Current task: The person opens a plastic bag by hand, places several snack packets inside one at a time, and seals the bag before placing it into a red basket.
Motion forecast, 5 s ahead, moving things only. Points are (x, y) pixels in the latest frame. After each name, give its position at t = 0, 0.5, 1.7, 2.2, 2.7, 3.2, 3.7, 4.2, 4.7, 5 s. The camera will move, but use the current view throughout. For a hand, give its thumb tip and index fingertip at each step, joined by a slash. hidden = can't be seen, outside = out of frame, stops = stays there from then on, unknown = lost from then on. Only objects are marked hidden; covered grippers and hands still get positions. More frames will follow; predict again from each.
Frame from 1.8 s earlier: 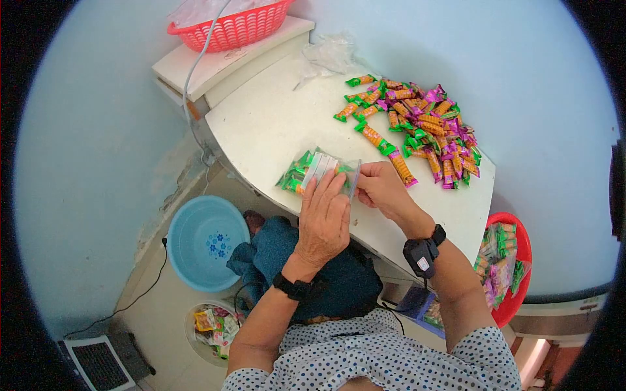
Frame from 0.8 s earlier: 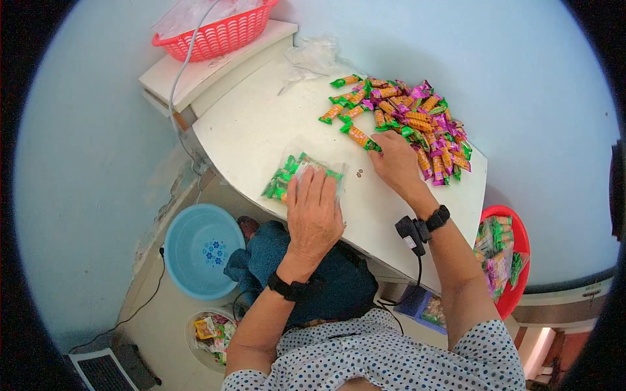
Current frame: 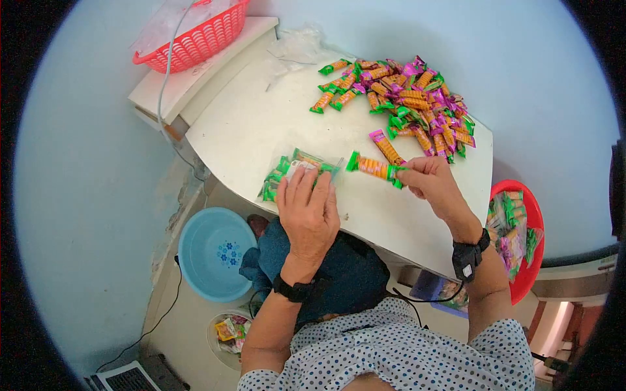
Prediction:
clear zip bag of green snack packets: (299, 178) (301, 178) (317, 179) (320, 184) (325, 188) (324, 187) (335, 275) (323, 297) (313, 295) (308, 292)
green-ended snack packet: (375, 169) (348, 179) hidden hidden hidden hidden hidden hidden hidden hidden
left hand: (330, 189)/(324, 174) (328, 190)/(326, 170) (339, 222)/(330, 198) (342, 235)/(331, 211) (329, 234)/(320, 215) (316, 235)/(321, 220) (274, 265)/(273, 258) (281, 296)/(283, 292) (276, 304)/(276, 300) (291, 301)/(276, 282)
right hand: (397, 176)/(397, 183) (361, 182)/(362, 191) (358, 167)/(353, 160) (374, 177)/(366, 169) (381, 191)/(372, 179) (377, 194)/(373, 185) (382, 213)/(380, 207) (349, 268)/(350, 264) (351, 274)/(349, 271) (344, 273)/(340, 269)

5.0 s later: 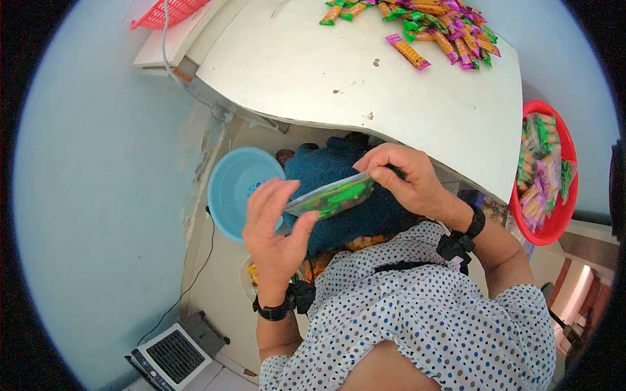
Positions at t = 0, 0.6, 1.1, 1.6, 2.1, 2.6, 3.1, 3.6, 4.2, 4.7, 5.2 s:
clear zip bag of green snack packets: (333, 197) (355, 187) (355, 189) (344, 194) (344, 192) (342, 196) (345, 192) (355, 187) (397, 201) (550, 140) (573, 212)
left hand: (313, 209)/(295, 186) (349, 185)/(345, 182) (350, 182)/(347, 179) (318, 199)/(313, 197) (313, 204)/(308, 201) (313, 212)/(306, 212) (337, 199)/(329, 185) (337, 198)/(336, 192) (352, 200)/(341, 193) (378, 174)/(377, 170) (360, 175)/(360, 176)
right hand: (371, 173)/(367, 169) (366, 184)/(364, 175) (360, 182)/(357, 180) (365, 175)/(363, 174) (369, 173)/(369, 170) (368, 172)/(363, 170) (368, 179)/(362, 171) (367, 188)/(355, 168) (410, 175)/(402, 173) (574, 142)/(564, 131) (590, 193)/(584, 192)

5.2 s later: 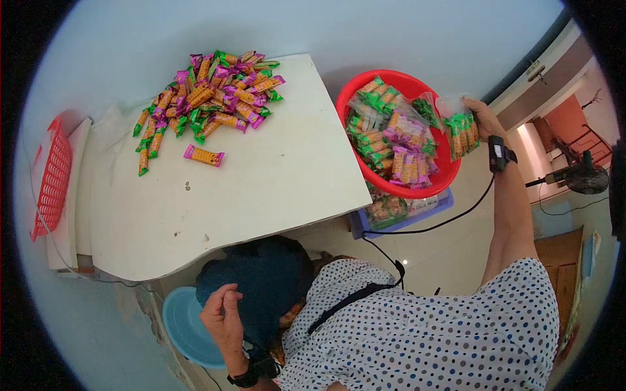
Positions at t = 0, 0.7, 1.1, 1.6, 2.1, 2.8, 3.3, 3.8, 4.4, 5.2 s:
clear zip bag of green snack packets: (460, 129) (430, 139) (432, 139) (433, 131) stops
pile of green and purple snack packets: (209, 96) (209, 96) (209, 96) (209, 96) (209, 96) (197, 110) (200, 121) (196, 130) (210, 127) (209, 124)
left hand: (228, 290)/(233, 287) (233, 294)/(233, 289) (221, 283)/(222, 279) (162, 258)/(158, 249) (148, 223)/(130, 217) stops
right hand: (463, 96)/(457, 102) (421, 121)/(424, 116) (424, 137)/(426, 135) (319, 91)/(308, 74) (189, 64)/(202, 40) (175, 92)/(190, 78) (181, 123)/(185, 103) (135, 108)/(147, 94) (160, 131)/(170, 114) (144, 162)/(147, 145)

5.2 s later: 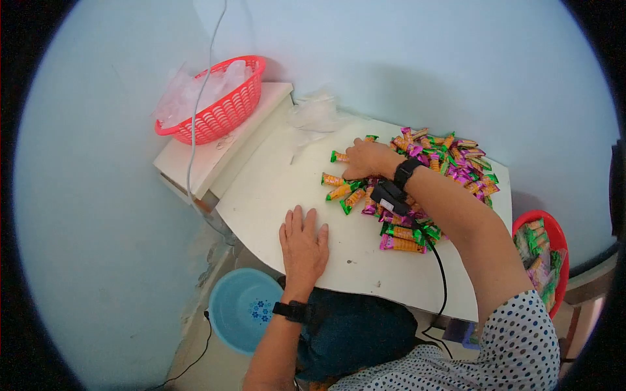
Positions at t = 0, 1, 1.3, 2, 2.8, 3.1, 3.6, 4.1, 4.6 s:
empty clear zip bag with label: hidden hidden hidden (308, 118) (317, 163) (312, 276) (300, 358) (296, 374) (296, 351)
left hand: (324, 229)/(311, 211) (325, 228)/(308, 210) (325, 228)/(307, 211) (325, 227)/(307, 212) (304, 226)/(292, 211) (295, 299)/(294, 268) (259, 350)/(262, 342) (255, 374)/(264, 365) (263, 358)/(266, 358)
right hand: (349, 175)/(353, 160) (328, 186)/(330, 156) (343, 211)/(336, 194) (315, 136)/(317, 126) (360, 156)/(350, 144) (346, 273)/(332, 251) (319, 344)/(302, 325) (305, 332)/(301, 357) (297, 325)/(302, 326)

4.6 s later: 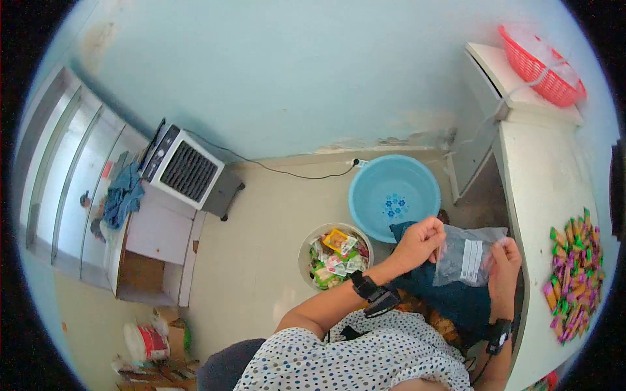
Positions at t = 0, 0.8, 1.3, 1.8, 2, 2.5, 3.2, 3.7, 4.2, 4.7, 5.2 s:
empty clear zip bag with label: (469, 257) (474, 249) (475, 236) (477, 253) (477, 252) (476, 246) (487, 252) (495, 244) (573, 221) (554, 225) (551, 224)
left hand: (443, 234)/(441, 237) (452, 247)/(451, 251) (450, 236)/(447, 240) (457, 248)/(451, 253) (458, 247)/(452, 251) (456, 243)/(453, 245) (462, 236)/(463, 243) (476, 237)/(474, 237) (555, 225)/(558, 223) (550, 247)/(551, 244) (555, 229)/(557, 227)
right hand: (495, 243)/(497, 248) (507, 245)/(503, 246) (490, 259)/(488, 261) (506, 248)/(501, 251) (508, 250)/(501, 255) (495, 263)/(491, 266) (503, 264)/(499, 266) (517, 260)/(523, 254) (566, 243)/(568, 236) (559, 243)/(550, 244) (550, 247)/(550, 243)

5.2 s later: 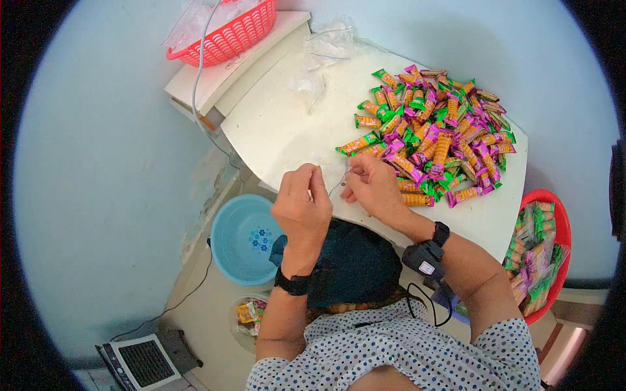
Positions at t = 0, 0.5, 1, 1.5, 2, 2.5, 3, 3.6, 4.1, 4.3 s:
empty clear zip bag with label: (315, 164) (305, 163) (308, 164) (310, 158) (315, 153) (302, 148) (297, 148) (293, 152) stops
green-ended snack packet: (357, 144) (357, 144) (357, 144) (357, 144) (357, 144) (351, 148) (349, 154) (348, 164) (347, 151) (354, 131)
green-ended snack packet: (371, 152) (371, 152) (371, 152) (371, 152) (371, 152) (362, 154) (351, 158) (349, 164) (347, 171) (347, 171)
left hand: (316, 170)/(313, 168) (325, 175)/(323, 172) (324, 177)/(323, 171) (329, 185)/(321, 166) (306, 161)/(304, 155) (319, 160)/(317, 155) (319, 161)/(316, 156) (320, 161)/(316, 157) (314, 162)/(312, 155) (315, 161)/(312, 155)
right hand: (348, 173)/(346, 168) (339, 191)/(333, 172) (340, 191)/(330, 170) (338, 195)/(327, 159) (348, 189)/(339, 174) (360, 165)/(352, 149) (368, 162)/(353, 142) (358, 170)/(355, 155) (364, 156)/(366, 152) (372, 141)/(373, 140)

